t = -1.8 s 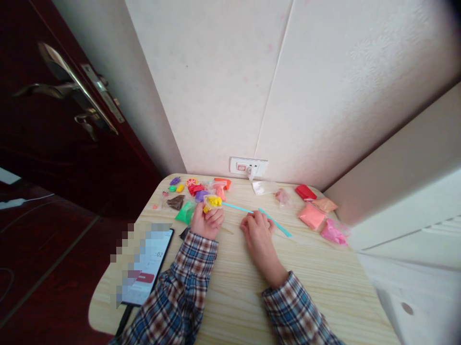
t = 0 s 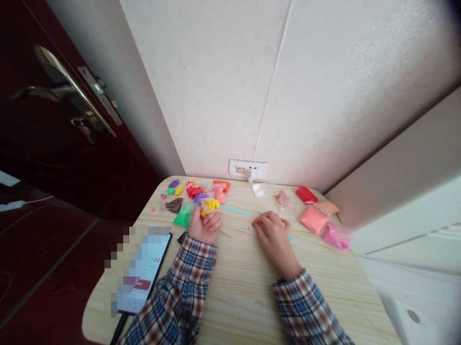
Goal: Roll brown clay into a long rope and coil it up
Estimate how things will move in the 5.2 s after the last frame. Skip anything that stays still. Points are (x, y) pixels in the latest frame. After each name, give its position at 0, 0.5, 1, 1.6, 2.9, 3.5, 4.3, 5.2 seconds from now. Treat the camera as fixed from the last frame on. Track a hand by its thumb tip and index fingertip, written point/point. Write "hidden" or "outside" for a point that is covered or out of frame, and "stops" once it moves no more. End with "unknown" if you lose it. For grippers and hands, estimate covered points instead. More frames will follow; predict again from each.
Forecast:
small plastic bag of yellow clay: (210, 206) (212, 208) (214, 207) (230, 213) (223, 214) (223, 216) (215, 213) (234, 223)
thin teal sculpting tool: (237, 211) (237, 211) (237, 211) (255, 221) (255, 227) (254, 222) (244, 208) (247, 234)
lump of yellow clay: hidden hidden hidden hidden (244, 227) (237, 211) (245, 213) (238, 227)
left hand: (206, 203)/(203, 216) (210, 204)/(205, 216) (210, 205)/(206, 217) (224, 208)/(224, 210) (219, 203)/(218, 214) (221, 204)/(219, 213) (213, 205)/(215, 214) (236, 212)/(233, 218)
right hand: (258, 225)/(253, 227) (249, 230)/(246, 233) (253, 222)/(249, 226) (270, 208)/(264, 207) (261, 231)/(253, 233) (262, 225)/(254, 227) (243, 214)/(241, 211) (250, 237)/(242, 231)

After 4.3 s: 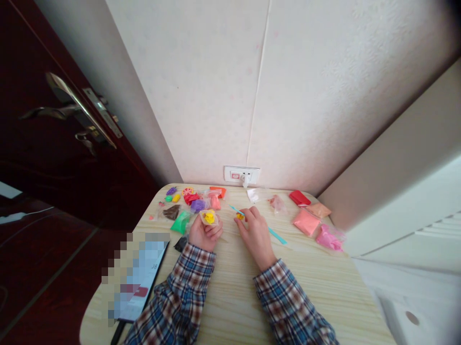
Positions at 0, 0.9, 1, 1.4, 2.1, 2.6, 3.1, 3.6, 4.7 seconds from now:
small plastic bag of yellow clay: (210, 218) (229, 227) (229, 227) (229, 228) (232, 235) (206, 218) (212, 217) (218, 217) (233, 227)
thin teal sculpting tool: (237, 212) (240, 236) (241, 236) (242, 238) (241, 241) (253, 236) (251, 235) (253, 237) (246, 231)
lump of yellow clay: (240, 217) (233, 231) (234, 231) (236, 235) (232, 243) (250, 237) (245, 234) (246, 234) (241, 230)
left hand: (208, 209)/(210, 219) (230, 215)/(228, 222) (230, 214)/(228, 222) (233, 217)/(230, 226) (233, 217)/(233, 234) (213, 208)/(208, 226) (210, 206)/(212, 222) (215, 209)/(213, 216) (230, 218)/(228, 229)
right hand: (238, 218)/(237, 215) (244, 239)/(237, 234) (244, 239)/(237, 234) (242, 239)/(239, 242) (239, 242)/(234, 244) (257, 237)/(250, 239) (255, 235)/(254, 237) (256, 235)/(256, 241) (247, 235)/(244, 239)

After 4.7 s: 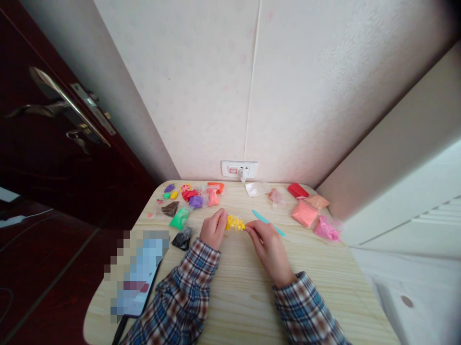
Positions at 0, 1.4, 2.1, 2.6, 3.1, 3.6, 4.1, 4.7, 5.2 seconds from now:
small plastic bag of yellow clay: (232, 222) (224, 228) (226, 237) (226, 239) (226, 232) (228, 237) (223, 240) (220, 234) (224, 233)
thin teal sculpting tool: (245, 226) (244, 234) (241, 241) (240, 247) (243, 234) (243, 240) (235, 251) (239, 246) (241, 234)
lump of yellow clay: (241, 225) (236, 236) (235, 248) (236, 255) (237, 242) (239, 250) (231, 260) (230, 247) (236, 240)
left hand: (229, 213)/(227, 225) (221, 212)/(216, 229) (230, 215)/(218, 233) (232, 215)/(222, 233) (225, 211)/(216, 229) (231, 214)/(222, 232) (233, 217)/(222, 238) (226, 212)/(219, 229) (223, 211)/(218, 230)
right hand: (246, 229)/(243, 233) (243, 237)/(239, 237) (243, 239)/(245, 247) (241, 245)/(245, 253) (244, 237)/(244, 243) (241, 240)/(245, 249) (233, 257)/(241, 262) (241, 247)/(246, 255) (244, 238)/(245, 246)

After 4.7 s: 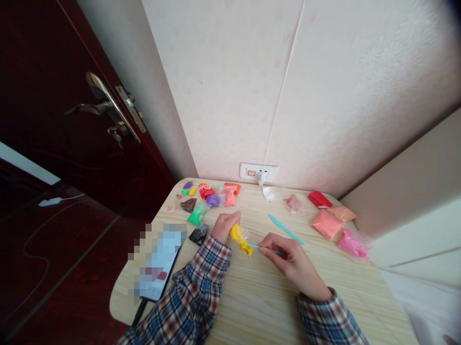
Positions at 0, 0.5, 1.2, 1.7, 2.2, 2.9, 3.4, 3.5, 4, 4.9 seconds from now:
small plastic bag of yellow clay: (237, 233) (241, 233) (242, 246) (241, 240) (226, 225) (242, 232) (243, 243) (243, 244) (237, 233) (241, 239)
thin teal sculpting tool: (256, 247) (258, 236) (254, 252) (254, 255) (263, 239) (256, 239) (253, 249) (252, 252) (248, 265) (253, 249)
lump of yellow clay: (246, 247) (253, 241) (250, 265) (248, 259) (236, 239) (250, 246) (249, 263) (246, 267) (237, 259) (242, 254)
left hand: (243, 211)/(235, 228) (241, 211)/(235, 229) (253, 216)/(243, 240) (247, 213)/(239, 234) (233, 203)/(227, 220) (244, 210)/(241, 228) (252, 215)/(244, 241) (253, 217)/(245, 242) (241, 207)/(232, 227) (248, 212)/(243, 232)
right hand: (259, 248)/(263, 257) (262, 240)/(262, 248) (254, 254)/(259, 262) (259, 259)/(267, 267) (269, 242)/(276, 251) (258, 241)/(261, 250) (253, 252)/(261, 261) (254, 254)/(263, 263) (251, 265)/(262, 272) (252, 250)/(261, 260)

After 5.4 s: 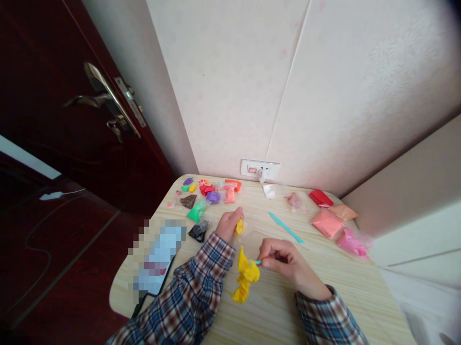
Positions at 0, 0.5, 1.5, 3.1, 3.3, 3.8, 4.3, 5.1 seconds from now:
small plastic bag of yellow clay: (241, 227) (237, 220) (241, 212) (243, 215) stops
thin teal sculpting tool: (257, 263) (278, 221) (276, 218) (274, 233) stops
lump of yellow clay: (246, 276) (269, 227) (265, 216) (254, 234) stops
small plastic bag of brown clay: (188, 200) (188, 200) (188, 200) (177, 205) (185, 196) (255, 195) (256, 208) (259, 209)
left hand: (244, 206)/(240, 225) (237, 204)/(234, 215) (236, 217)/(241, 208) (170, 193)/(167, 193) (170, 188)/(170, 186) (259, 212)/(258, 215) (263, 222)/(261, 225) (249, 210)/(255, 199)
right hand: (259, 259)/(265, 266) (283, 230)/(286, 241) (282, 223)/(284, 233) (276, 234)/(273, 229) (269, 237)/(266, 229) (264, 218)/(262, 212) (262, 221)/(262, 219) (280, 218)/(279, 220)

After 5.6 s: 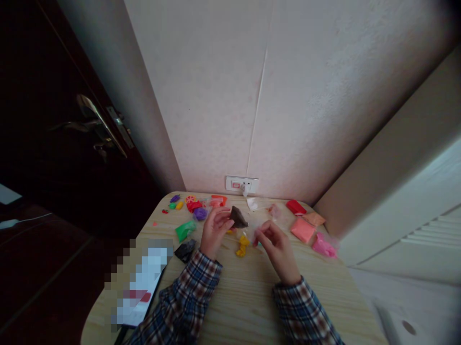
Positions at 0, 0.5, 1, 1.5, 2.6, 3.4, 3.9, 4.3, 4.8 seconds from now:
small plastic bag of brown clay: (241, 218) (248, 216) (250, 218) (247, 215) (246, 235) (243, 227) (246, 230) stops
left hand: (235, 221)/(229, 211) (249, 235)/(245, 224) (239, 232)/(244, 225) (237, 226)/(240, 219) (243, 232)/(241, 221) (242, 228)/(235, 214) (241, 232)/(241, 219) (243, 232)/(242, 224) (243, 232)/(245, 228)
right hand: (256, 231)/(259, 238) (253, 237)/(251, 238) (248, 236)/(249, 231) (253, 231)/(251, 230) (252, 233)/(251, 240) (250, 230)/(250, 231) (252, 229)/(249, 231) stops

